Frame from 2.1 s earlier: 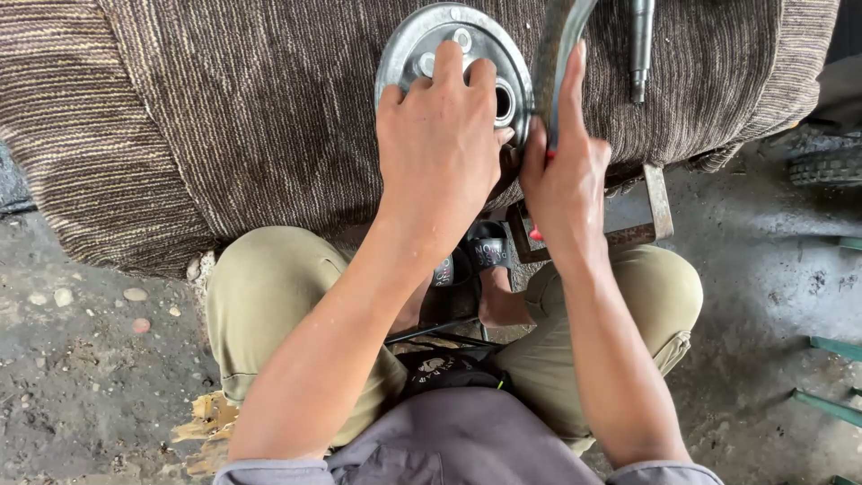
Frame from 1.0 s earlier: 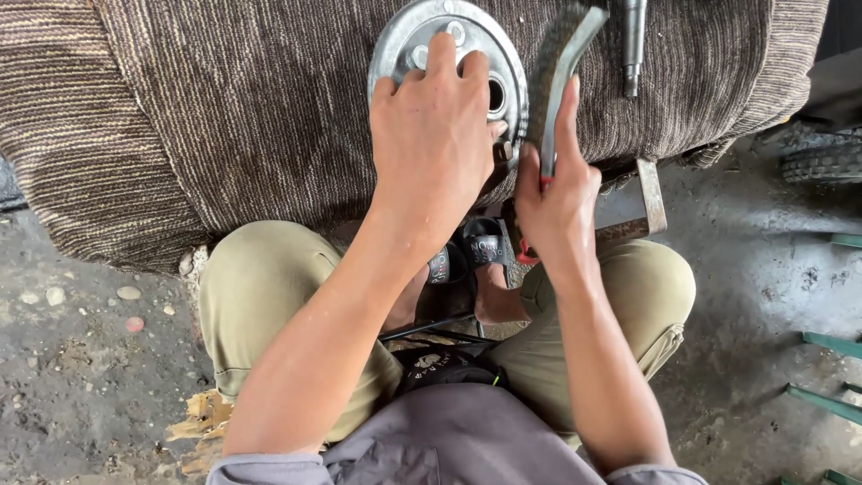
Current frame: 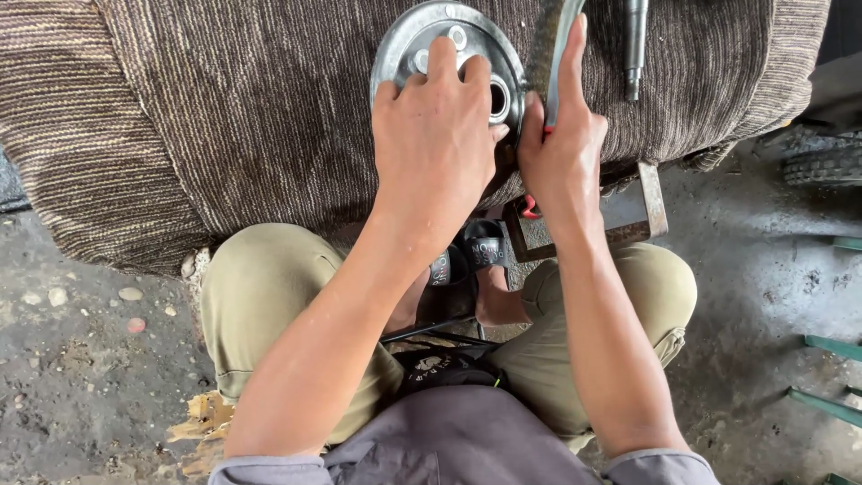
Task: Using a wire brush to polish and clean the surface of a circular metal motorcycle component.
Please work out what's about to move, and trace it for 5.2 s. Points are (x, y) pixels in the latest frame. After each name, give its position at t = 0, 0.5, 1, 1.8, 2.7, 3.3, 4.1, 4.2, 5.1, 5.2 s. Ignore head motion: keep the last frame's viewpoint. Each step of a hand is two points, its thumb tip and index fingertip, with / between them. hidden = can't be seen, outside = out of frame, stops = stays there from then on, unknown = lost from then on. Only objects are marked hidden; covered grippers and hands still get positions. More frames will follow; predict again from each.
wire brush with red handle: (551, 78) (537, 153) (549, 136) (550, 104) (546, 115) (547, 110) (547, 114) (543, 128) (549, 123) (546, 138)
right hand: (539, 96)/(588, 22) (523, 176)/(566, 111) (535, 152)/(583, 88) (538, 118)/(590, 49) (539, 133)/(590, 68) (539, 123)/(587, 56) (538, 132)/(587, 66) (533, 146)/(581, 80) (538, 142)/(590, 78) (531, 156)/(585, 94)

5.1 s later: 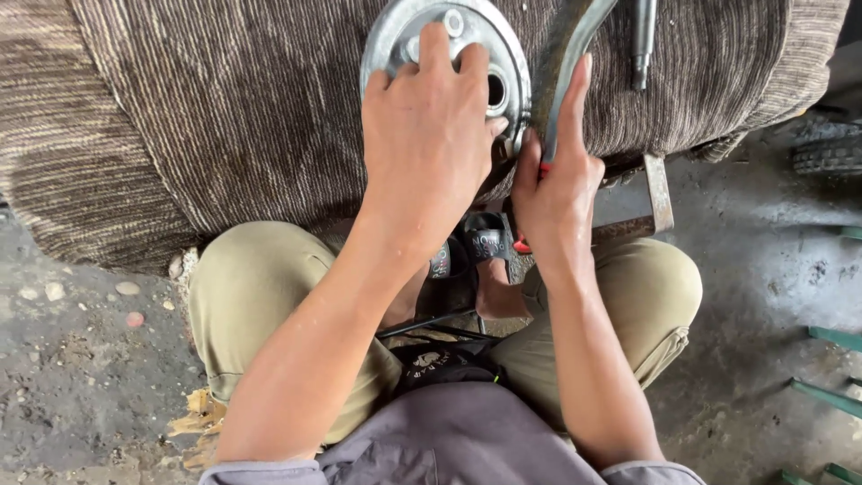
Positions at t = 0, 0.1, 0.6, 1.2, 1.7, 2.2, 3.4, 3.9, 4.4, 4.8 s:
wire brush with red handle: (550, 116) (546, 131) (550, 121) (547, 123) (545, 132) (549, 104) (547, 80) (551, 77) (548, 69) (544, 66)
right hand: (538, 135)/(593, 67) (530, 150)/(588, 84) (535, 143)/(595, 75) (533, 144)/(591, 74) (532, 150)/(586, 86) (539, 122)/(592, 50) (538, 100)/(587, 22) (537, 100)/(590, 24) (535, 92)/(583, 8) (532, 86)/(579, 10)

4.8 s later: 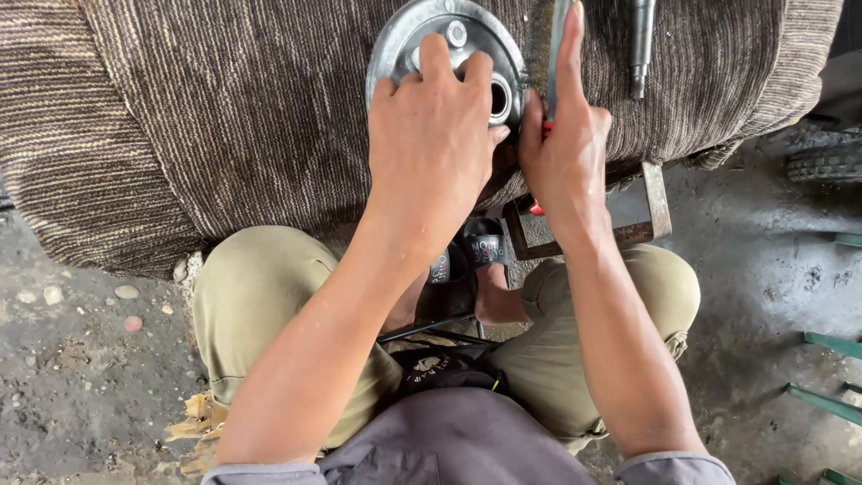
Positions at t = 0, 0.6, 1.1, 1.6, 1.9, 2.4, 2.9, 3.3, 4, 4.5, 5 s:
wire brush with red handle: (548, 73) (543, 62) (547, 113) (524, 43) (536, 98) (541, 92) (545, 121) (543, 123) (543, 111) (540, 132) (538, 139)
left hand: (501, 129)/(467, 87) (498, 130)/(470, 85) (492, 133)/(466, 88) (447, 117)/(463, 118) (451, 110)/(462, 119) (449, 120)/(466, 129) (461, 112)/(469, 126) (457, 120)/(472, 120) (458, 115)/(473, 120) (458, 119)/(471, 121) (464, 111)/(470, 124)
right hand: (536, 92)/(584, 18) (534, 80)/(570, 8) (536, 135)/(576, 63) (518, 60)/outside (532, 120)/(561, 50) (536, 115)/(574, 41) (536, 142)/(578, 72) (534, 141)/(576, 74) (535, 129)/(582, 58) (531, 156)/(578, 89) (531, 159)/(577, 97)

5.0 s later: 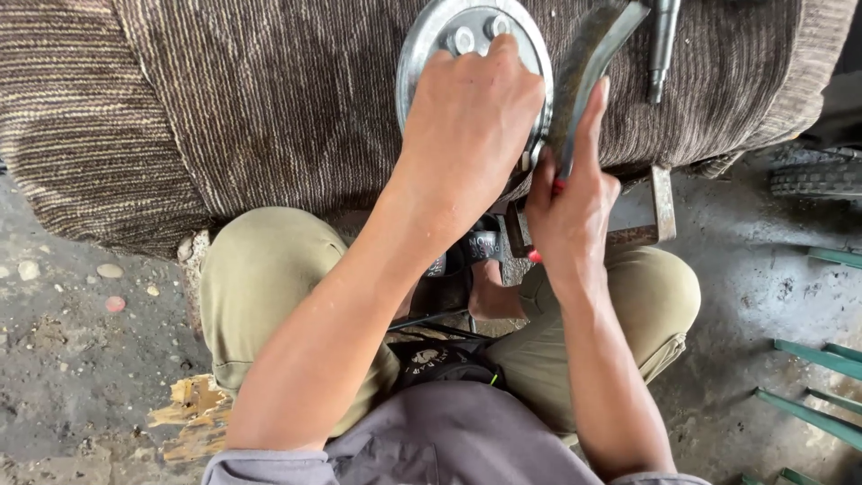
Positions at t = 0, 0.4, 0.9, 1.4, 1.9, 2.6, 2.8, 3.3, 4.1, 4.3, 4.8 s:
wire brush with red handle: (564, 135) (566, 135) (566, 134) (558, 152) (558, 153) (565, 131) (573, 97) (550, 164) (562, 125) (548, 165) (571, 77)
right hand: (554, 156)/(610, 95) (554, 158)/(612, 93) (555, 154)/(612, 90) (547, 178)/(598, 110) (547, 179)/(599, 111) (556, 151)/(608, 86) (562, 113)/(615, 48) (538, 191)/(585, 124) (555, 146)/(604, 79) (537, 193)/(585, 125) (568, 96)/(614, 18)

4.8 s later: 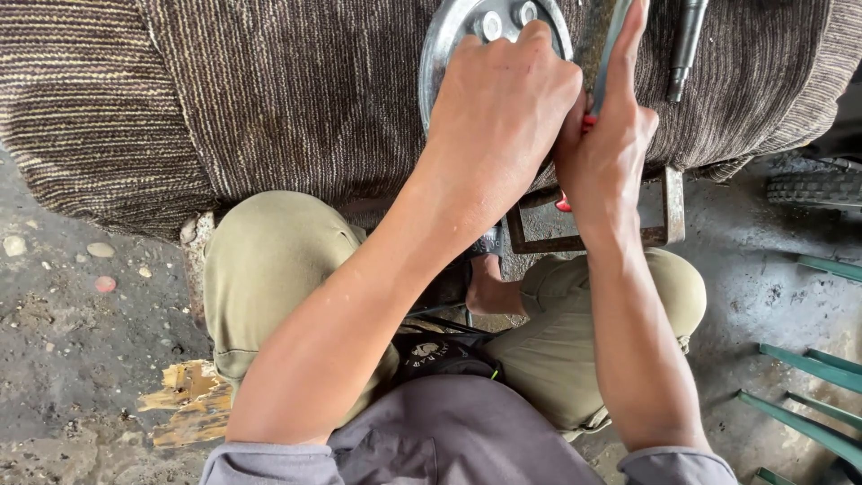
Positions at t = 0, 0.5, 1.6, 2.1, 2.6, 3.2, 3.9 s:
wire brush with red handle: (599, 70) (566, 164) (595, 99) (604, 93) (600, 115) (607, 123) (604, 123)
left hand: (528, 90)/(529, 118) (527, 93)/(527, 111) (530, 104)/(533, 116) (529, 91)/(532, 117) (528, 93)/(528, 113) (510, 110)/(524, 114) (508, 116)/(522, 117)
right hand: (593, 90)/(651, 11) (553, 194)/(608, 124) (586, 115)/(646, 46) (599, 110)/(644, 43) (611, 127)/(647, 65) (668, 136)/(643, 69) (610, 128)/(643, 77)

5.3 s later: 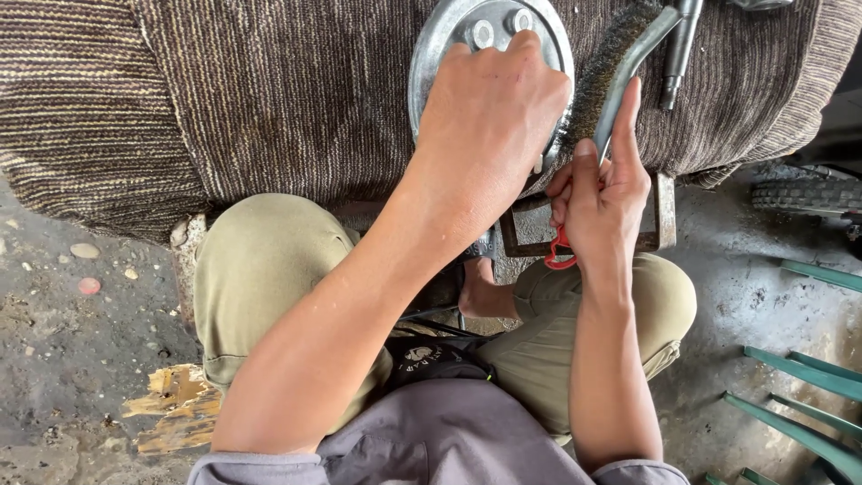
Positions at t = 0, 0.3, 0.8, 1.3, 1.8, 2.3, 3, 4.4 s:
wire brush with red handle: (601, 131) (596, 115) (590, 142) (596, 134) (589, 146) (594, 145) stops
right hand: (586, 140)/(636, 85) (586, 127)/(640, 66) (574, 153)/(633, 98) (583, 141)/(635, 88) (586, 146)/(622, 99) (624, 134)/(626, 97) (576, 139)/(575, 161) (581, 144)/(650, 93)

